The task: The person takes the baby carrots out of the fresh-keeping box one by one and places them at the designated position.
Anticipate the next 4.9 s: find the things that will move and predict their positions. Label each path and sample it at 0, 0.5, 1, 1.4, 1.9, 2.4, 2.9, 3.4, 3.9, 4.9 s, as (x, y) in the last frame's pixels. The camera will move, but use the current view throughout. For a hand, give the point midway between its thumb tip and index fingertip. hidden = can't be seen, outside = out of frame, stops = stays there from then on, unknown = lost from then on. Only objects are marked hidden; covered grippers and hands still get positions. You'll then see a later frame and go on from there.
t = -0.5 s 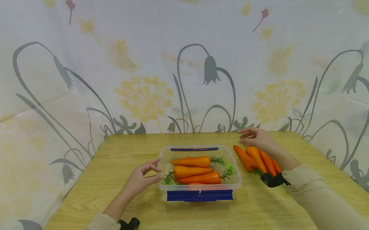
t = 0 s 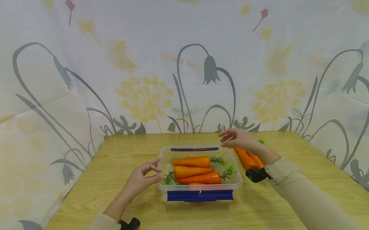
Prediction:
light orange carrot with green top: (193, 162) (193, 162) (193, 164) (193, 165) (193, 159) (201, 151) (217, 143) (236, 144) (255, 147) (290, 156)
right hand: (221, 140) (205, 152) (203, 165) (200, 165) (201, 160) (208, 153) (223, 146) (241, 147) (260, 152) (294, 158)

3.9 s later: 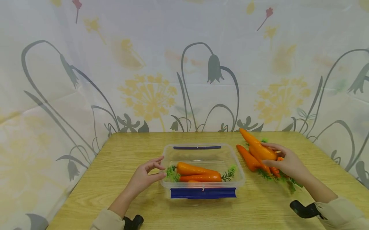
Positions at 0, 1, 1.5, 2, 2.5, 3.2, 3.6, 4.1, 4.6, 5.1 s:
light orange carrot with green top: (258, 146) (294, 156) (295, 159) (297, 163) stops
right hand: (263, 151) (298, 159) unknown

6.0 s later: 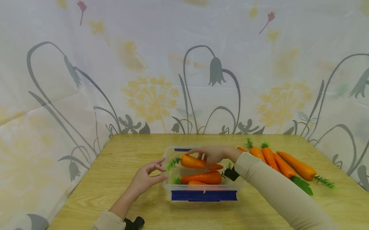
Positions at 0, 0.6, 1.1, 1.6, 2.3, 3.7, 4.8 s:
light orange carrot with green top: (199, 164) (209, 154) (226, 149) (243, 149) (272, 156) (293, 167) (293, 165)
right hand: (195, 160) (208, 151) (225, 146) (243, 147) (272, 154) (296, 172) (263, 145)

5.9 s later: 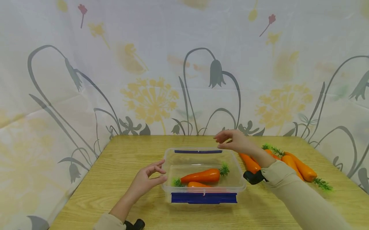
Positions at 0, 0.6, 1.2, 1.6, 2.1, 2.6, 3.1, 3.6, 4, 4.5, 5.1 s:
red-orange carrot with green top: (203, 176) (203, 176) (202, 177) (202, 171) (209, 156) (228, 150) (249, 159) (253, 172) (254, 182) (253, 186) (253, 186)
right hand: (217, 143) (201, 167) (202, 177) (203, 170) (208, 155) (226, 147) (247, 152) (251, 168) (249, 176) (255, 166) (232, 154)

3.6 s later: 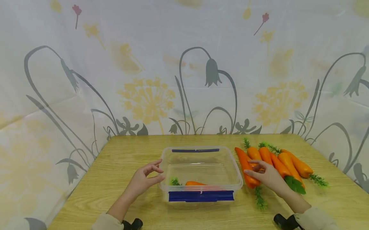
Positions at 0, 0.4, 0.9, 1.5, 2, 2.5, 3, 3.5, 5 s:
red-orange carrot with green top: (248, 169) (248, 179) (246, 182) stops
red-orange carrot with green top: (197, 184) (197, 184) (197, 184) (197, 184) (197, 184) (196, 185) (197, 171) (202, 163) hidden
right hand: (247, 165) (246, 173) (251, 164) (229, 152) (206, 162) (195, 185) (194, 169) (200, 160) unknown

